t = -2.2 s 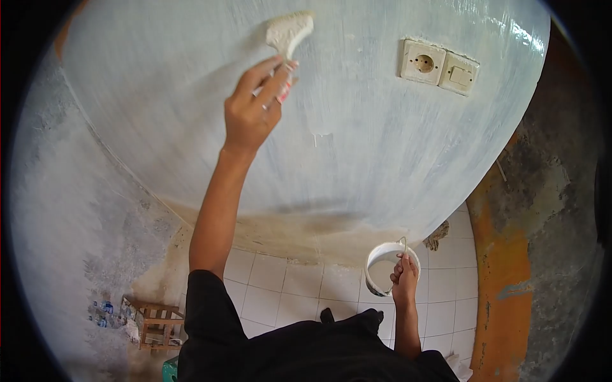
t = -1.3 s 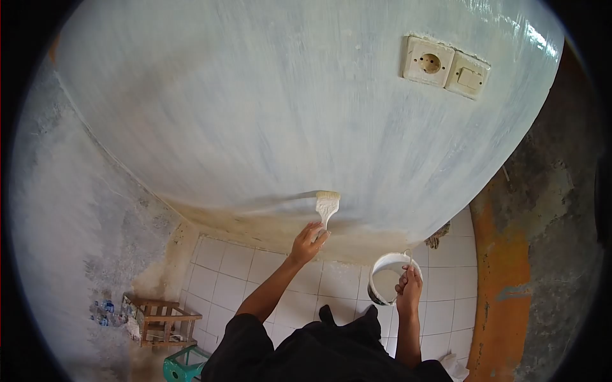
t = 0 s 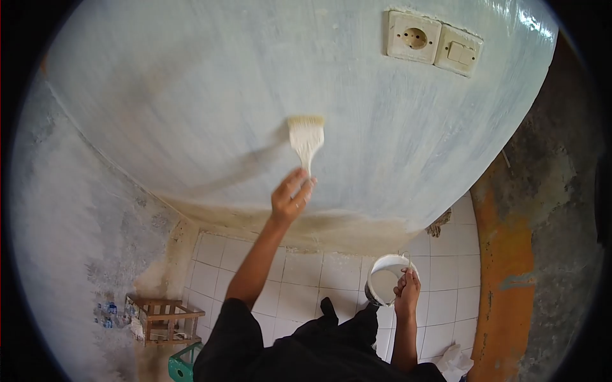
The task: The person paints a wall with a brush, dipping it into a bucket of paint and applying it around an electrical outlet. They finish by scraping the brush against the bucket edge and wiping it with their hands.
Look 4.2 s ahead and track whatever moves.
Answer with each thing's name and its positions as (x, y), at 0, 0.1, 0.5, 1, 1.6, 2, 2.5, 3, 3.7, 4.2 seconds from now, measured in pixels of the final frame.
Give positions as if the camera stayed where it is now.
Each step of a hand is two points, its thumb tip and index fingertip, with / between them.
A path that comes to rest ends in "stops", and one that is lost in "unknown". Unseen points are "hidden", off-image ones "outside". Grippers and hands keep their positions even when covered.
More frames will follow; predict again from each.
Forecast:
white paint brush: (307, 142) (315, 168) (312, 214) (261, 124) (244, 99) (295, 194) (303, 226) (287, 191) (280, 172) (300, 224)
paint bucket with wire handle: (390, 280) (390, 281) (390, 284) (387, 283) (386, 282) (381, 279) (373, 273) (372, 274) (367, 272) (365, 268)
left hand: (311, 182)/(309, 183) (318, 204)/(318, 203) (308, 231)/(313, 226) (230, 139)/(243, 124) (242, 149)/(245, 142) (295, 224)/(297, 219) (300, 244)/(305, 235) (281, 206)/(287, 199) (281, 206)/(279, 200) (297, 247)/(301, 238)
right hand: (411, 269)/(403, 271) (411, 270)/(404, 272) (409, 272)/(402, 273) (409, 271)/(402, 274) (408, 270)/(402, 272) (403, 266)/(397, 268) (398, 261)/(391, 264) (395, 261)/(389, 264) (388, 260)/(383, 263) (385, 256)/(380, 261)

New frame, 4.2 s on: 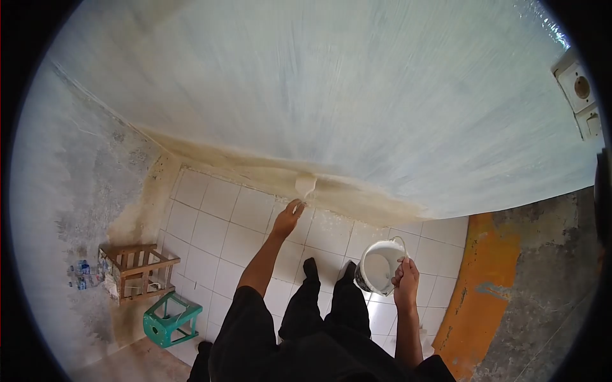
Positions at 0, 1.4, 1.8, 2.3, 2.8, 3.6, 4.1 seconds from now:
white paint brush: (305, 187) (309, 110) (327, 174) (330, 219) (397, 253) (467, 266) (482, 258)
paint bucket with wire handle: (382, 266) (388, 283) (386, 280) (394, 272) (431, 266) (487, 279) (490, 281)
left hand: (297, 214)/(303, 205) (305, 168)/(310, 161) (324, 205)/(330, 198) (327, 235)/(328, 227) (382, 258)/(382, 254) (465, 270)/(468, 263) (474, 264)/(480, 256)
right hand: (407, 258)/(400, 262) (413, 271)/(406, 274) (410, 270)/(403, 273) (407, 269)/(400, 273) (434, 265)/(425, 269) (492, 277)/(484, 282) (499, 275)/(493, 280)

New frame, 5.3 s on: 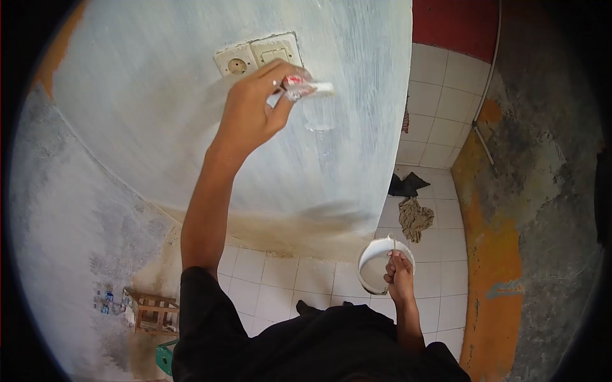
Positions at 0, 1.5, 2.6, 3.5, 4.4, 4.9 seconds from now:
white paint brush: (308, 89) (309, 152) (340, 208) (323, 86) (351, 150) (314, 30)
paint bucket with wire handle: (384, 266) (376, 266) (385, 275) (393, 278) (394, 287) (396, 302)
left hand: (295, 90)/(304, 79) (293, 168)/(300, 155) (331, 233)/(339, 227) (323, 139)/(337, 128) (332, 164)/(349, 152) (320, 86)/(334, 73)
right hand: (397, 252)/(391, 256) (383, 252)/(380, 253) (397, 259)/(393, 262) (404, 265)/(398, 269) (409, 276)/(403, 279) (410, 289)/(405, 292)

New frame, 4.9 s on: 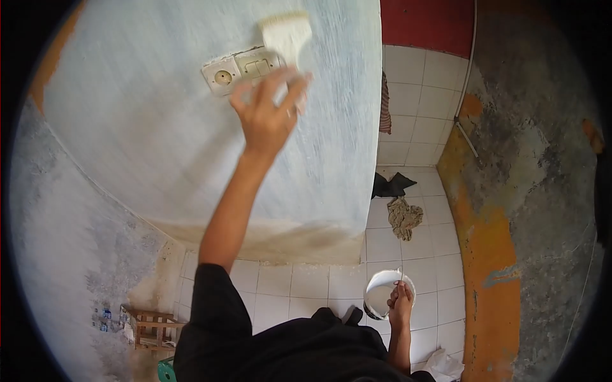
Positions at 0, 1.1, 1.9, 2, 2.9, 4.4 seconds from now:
white paint brush: (287, 42) (283, 104) (325, 224) (320, 222) (302, 194) (355, 240)
paint bucket with wire handle: (388, 295) (373, 282) (387, 280) (387, 279) (374, 278) (358, 258)
left hand: (295, 92)/(306, 79) (272, 134)/(280, 118) (324, 242)/(328, 235) (320, 241)/(324, 235) (305, 226)/(306, 221) (351, 249)/(355, 242)
right hand: (402, 282)/(396, 285) (390, 269)/(385, 271) (402, 264)/(397, 266) (403, 264)/(398, 267) (392, 265)/(387, 268) (371, 248)/(362, 253)

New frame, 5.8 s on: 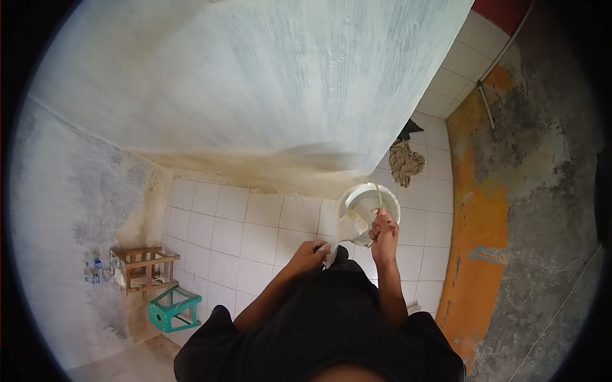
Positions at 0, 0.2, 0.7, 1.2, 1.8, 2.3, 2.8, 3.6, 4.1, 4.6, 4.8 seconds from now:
white paint brush: (348, 229) (339, 226) (329, 147) (317, 174) (322, 130) (330, 123) (318, 178) (287, 79) (320, 165) (315, 153) (309, 119)
paint bucket with wire handle: (369, 213) (371, 215) (361, 230) (358, 239) (350, 231) (351, 238) (356, 236) (348, 230) (372, 240) (396, 234) (398, 233)
left hand: (328, 247)/(330, 251) (319, 239)/(322, 243) (322, 171)/(323, 171) (316, 186)/(317, 189) (325, 146)/(327, 150) (326, 150)/(330, 151) (317, 187)/(321, 193) (287, 116)/(297, 115) (319, 181)/(323, 186) (313, 160)/(319, 168) (304, 127)/(313, 134)
right hand: (383, 212)/(374, 213) (382, 212)/(373, 214) (373, 231)/(364, 233) (372, 237)/(363, 238) (368, 225)/(355, 226) (366, 233)/(355, 233) (375, 234)/(365, 235) (370, 228)/(360, 229) (392, 238)/(382, 239) (414, 230)/(404, 231) (419, 227)/(409, 228)

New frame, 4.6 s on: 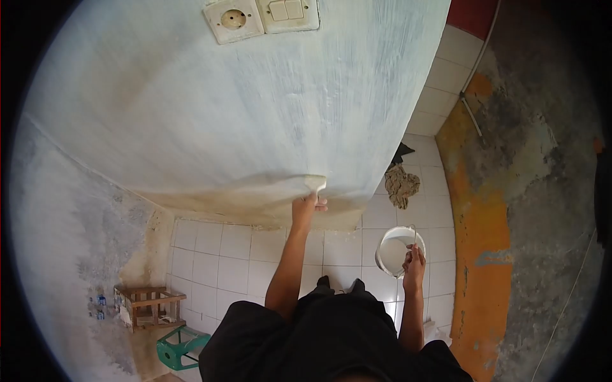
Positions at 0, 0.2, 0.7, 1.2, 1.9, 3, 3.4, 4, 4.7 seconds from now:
white paint brush: (316, 185) (309, 152) (282, 56) (294, 81) (307, 182) (254, 137) (270, 141) (290, 200) (277, 156)
paint bucket with wire handle: (400, 251) (402, 250) (411, 251) (416, 255) (403, 256) (372, 257) (369, 262) (367, 266) (354, 262)
left hand: (315, 192)/(321, 199) (306, 161)/(314, 166) (285, 97)/(297, 98) (298, 118)/(306, 118) (307, 203)/(310, 203) (255, 173)/(264, 171) (272, 172)/(277, 171) (290, 212)/(295, 215) (272, 183)/(277, 182)
right hand: (417, 245)/(408, 248) (421, 241)/(412, 244) (430, 241)/(423, 243) (435, 245)/(429, 247) (426, 247)/(418, 249) (395, 250)/(387, 252) (394, 256)/(386, 257) (389, 260)/(382, 261) (373, 254)/(365, 257)

